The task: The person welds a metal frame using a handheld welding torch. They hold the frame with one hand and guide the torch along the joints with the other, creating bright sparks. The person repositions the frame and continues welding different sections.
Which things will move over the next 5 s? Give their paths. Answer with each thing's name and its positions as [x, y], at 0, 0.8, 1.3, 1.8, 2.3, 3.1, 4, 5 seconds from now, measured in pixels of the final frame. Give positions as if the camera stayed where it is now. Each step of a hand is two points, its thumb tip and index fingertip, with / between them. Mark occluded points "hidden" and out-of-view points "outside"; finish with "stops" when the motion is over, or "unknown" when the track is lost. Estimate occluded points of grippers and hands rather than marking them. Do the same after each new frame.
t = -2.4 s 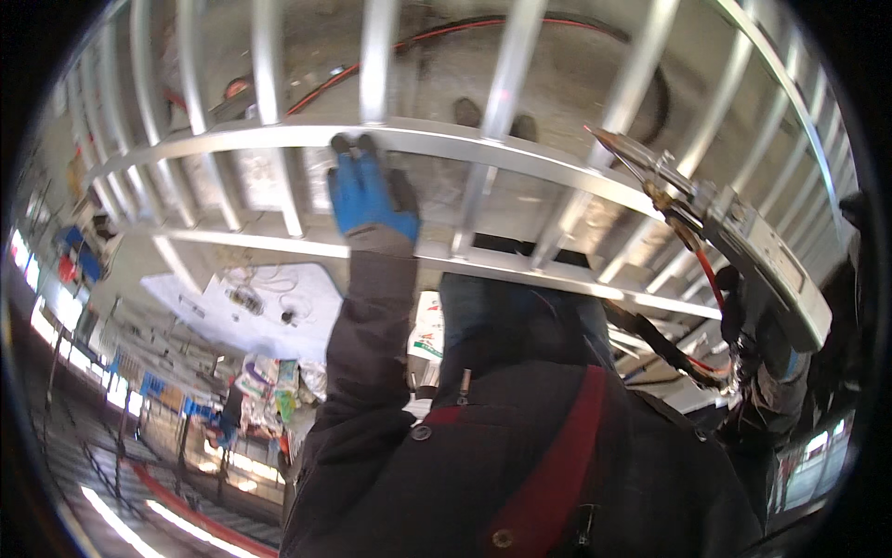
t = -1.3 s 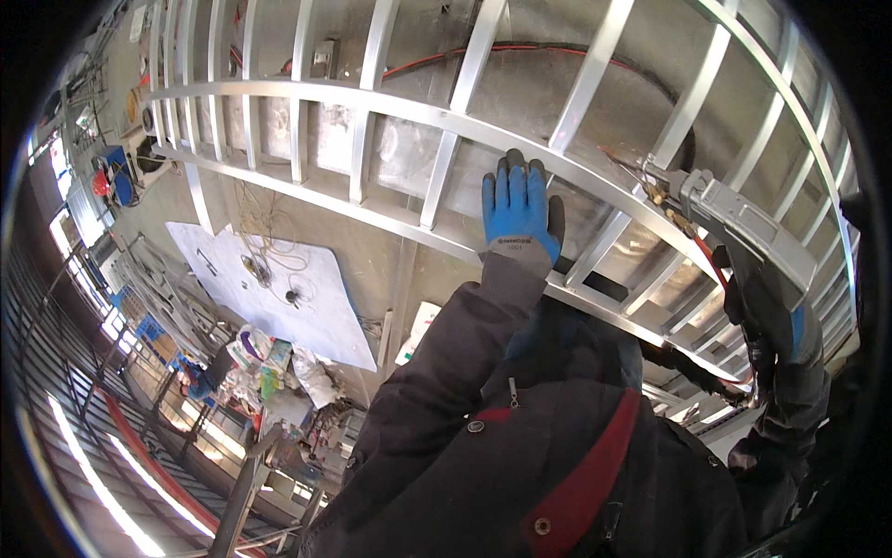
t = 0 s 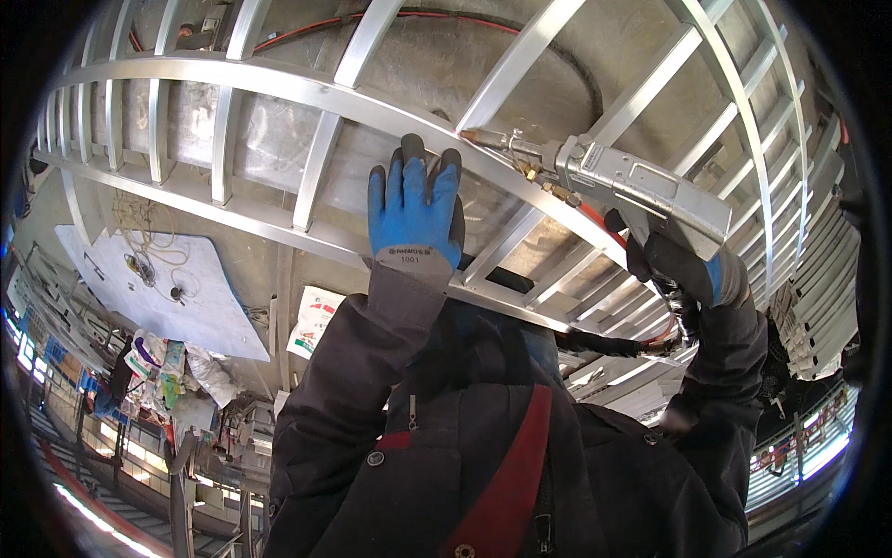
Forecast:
silver handheld welding torch: [620, 181] [628, 175] [632, 183] [735, 254] [723, 437] [668, 461] [748, 391] [706, 269]
left hand: [451, 200]/[451, 152] [446, 191]/[443, 157] [445, 196]/[449, 149] [443, 192]/[445, 146] [416, 175]/[422, 123] [422, 150]/[412, 101] [593, 268]/[592, 243] [593, 268]/[592, 241]
right hand: [639, 241]/[623, 221] [628, 217]/[605, 206] [640, 235]/[622, 221] [753, 331]/[710, 285] [704, 471]/[700, 432] [647, 481]/[651, 453] [738, 419]/[728, 400] [714, 307]/[700, 286]

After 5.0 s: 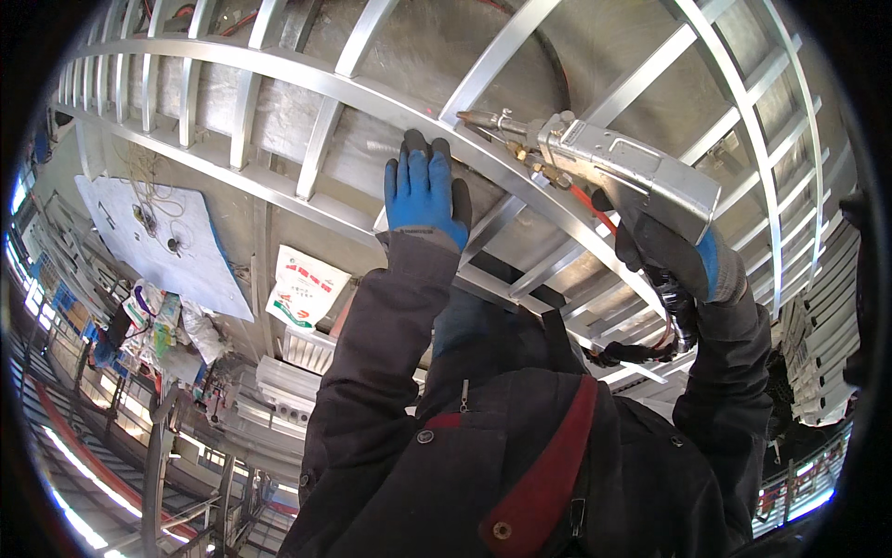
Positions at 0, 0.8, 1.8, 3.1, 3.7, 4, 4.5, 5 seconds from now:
silver handheld welding torch: [613, 163] [599, 157] [600, 149] [705, 219] [707, 342] [694, 302] [686, 277] [685, 273]
left hand: [457, 185]/[439, 144] [459, 185]/[441, 143] [456, 184]/[440, 139] [452, 183]/[437, 143] [556, 257]/[558, 225] [573, 262]/[578, 231] stops
right hand: [634, 228]/[615, 202] [615, 222]/[604, 216] [621, 202]/[602, 190] [721, 285]/[695, 259] [706, 382]/[699, 350] [697, 343]/[685, 324] [693, 314]/[679, 294] [692, 313]/[675, 292]

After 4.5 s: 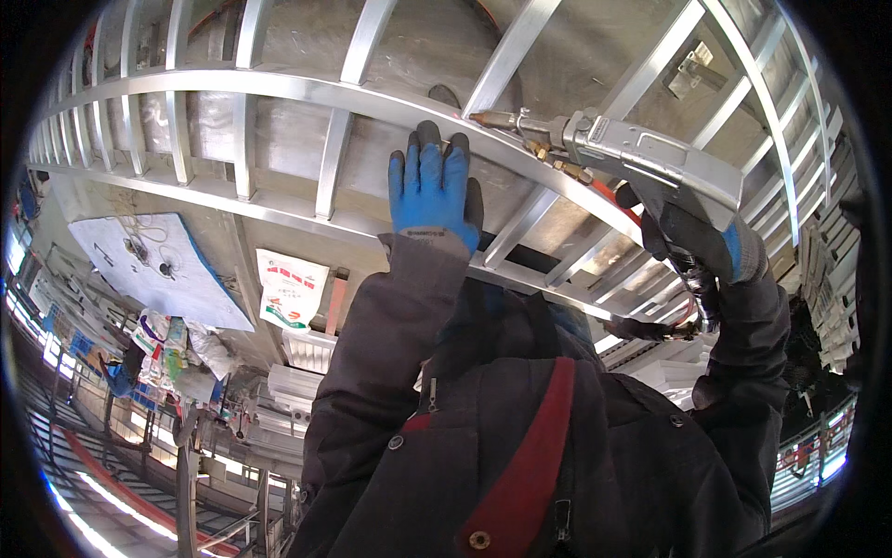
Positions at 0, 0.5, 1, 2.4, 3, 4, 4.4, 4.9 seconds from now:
silver handheld welding torch: [634, 153] [632, 149] [632, 143] [743, 231] [699, 450] [682, 476] [758, 428] [778, 355]
left hand: [470, 182]/[458, 136] [469, 183]/[458, 136] [468, 182]/[458, 135] [464, 181]/[458, 134] [439, 153]/[436, 101] [479, 174]/[472, 127] [569, 279]/[570, 250] [612, 246]/[611, 213]
right hand: [661, 209]/[634, 186] [660, 207]/[630, 187] [655, 199]/[633, 186] [766, 309]/[723, 260] [670, 486]/[681, 440] [657, 498]/[671, 455] [735, 457]/[740, 431] [772, 395]/[758, 366]

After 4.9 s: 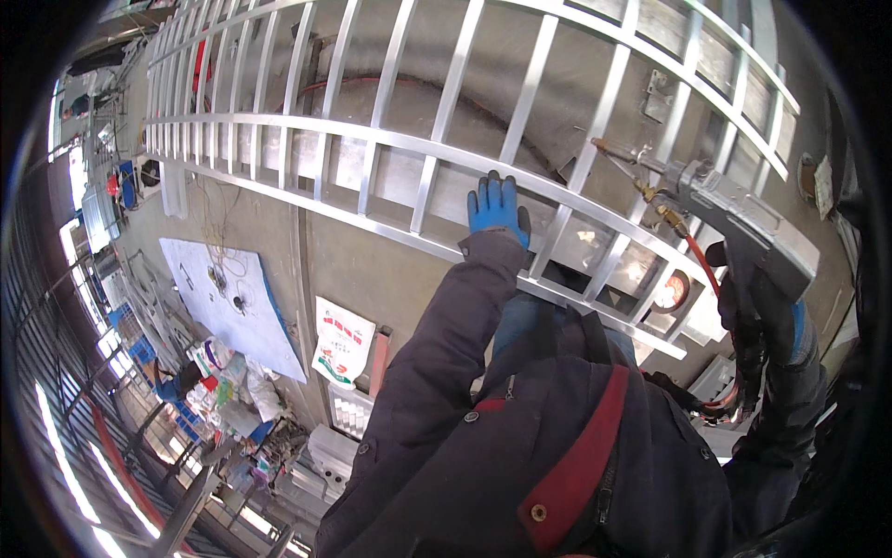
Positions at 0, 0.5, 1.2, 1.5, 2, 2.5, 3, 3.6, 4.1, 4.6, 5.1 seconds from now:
silver handheld welding torch: [725, 209] [611, 145] [587, 146] [588, 146] [589, 144] [594, 146] [605, 153] [738, 229] [790, 355] [726, 482] [706, 547]
left hand: [523, 210]/[507, 177] [526, 212]/[512, 181] [527, 213]/[513, 181] [528, 214]/[514, 185] [526, 215]/[513, 180] [526, 216]/[513, 177] [524, 214]/[513, 181] [523, 213]/[508, 179] [508, 208]/[496, 170] [506, 195]/[496, 159] [544, 274]/[546, 240]
right hand: [751, 269]/[721, 259] [632, 174]/[625, 178] [604, 167]/[603, 175] [608, 169]/[604, 175] [604, 165]/[599, 166] [610, 166]/[609, 174] [620, 171]/[620, 178] [753, 265]/[730, 266] [783, 397]/[759, 372] [707, 511]/[701, 479] outside/[689, 542]

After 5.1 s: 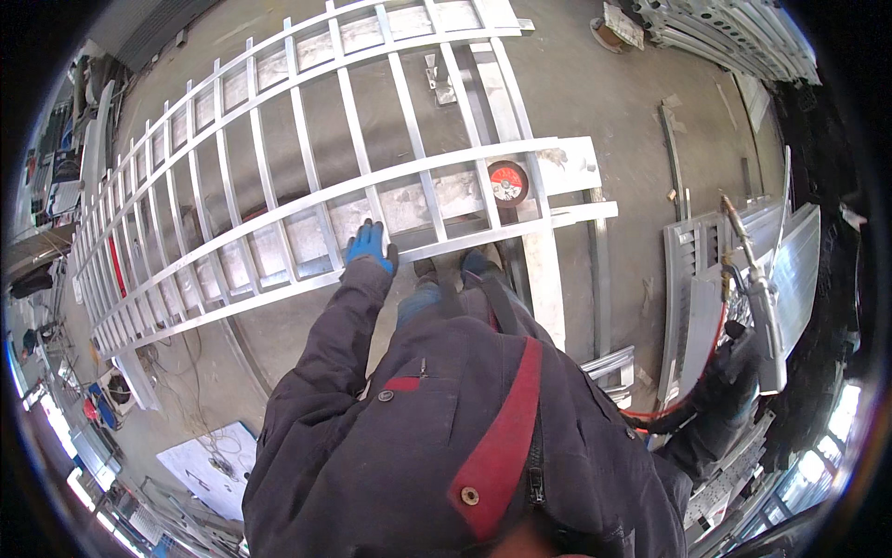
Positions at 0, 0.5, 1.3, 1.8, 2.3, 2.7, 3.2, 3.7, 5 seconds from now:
silver handheld welding torch: [762, 307] [674, 97] [483, 116] [484, 107] [620, 114] [704, 329] [624, 414] [672, 398] [777, 188]
left hand: [392, 246]/[377, 223] [444, 215]/[429, 192] [451, 199]/[435, 180] [450, 199]/[433, 180] [439, 201]/[421, 178] [425, 196]/[412, 169] [410, 302]/[401, 282] [530, 361]/[523, 344] [616, 292]/[601, 281]
right hand: [761, 351]/[742, 326] [706, 138]/[685, 150] [502, 120]/[500, 129] [498, 109]/[497, 120] [640, 124]/[618, 140] [703, 358]/[685, 340] [602, 423]/[609, 413] [671, 414]/[665, 398] [790, 216]/[763, 201]

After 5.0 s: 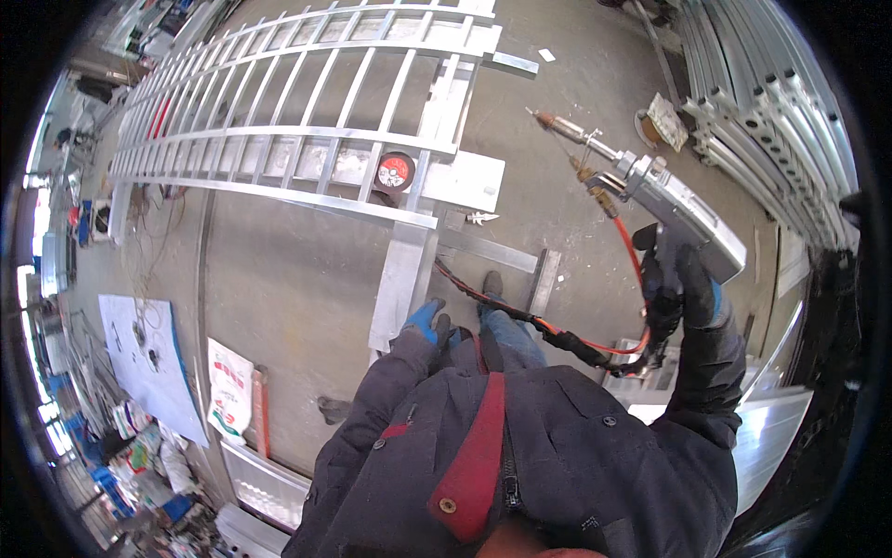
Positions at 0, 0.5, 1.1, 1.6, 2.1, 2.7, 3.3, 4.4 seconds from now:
silver handheld welding torch: [669, 206] [631, 112] outside [421, 58] [417, 29] [372, 81] stops
left hand: [447, 318]/[441, 302] [415, 278]/[408, 269] [386, 215]/[382, 204] [352, 163]/[338, 151] [348, 162]/[336, 145] stops
right hand: [683, 252]/[646, 236] [639, 149]/[602, 143] outside/[503, 24] [428, 55]/[433, 79] [420, 30]/[416, 52] [376, 82]/[381, 97] [382, 90]/[389, 104] [382, 85]/[391, 100]

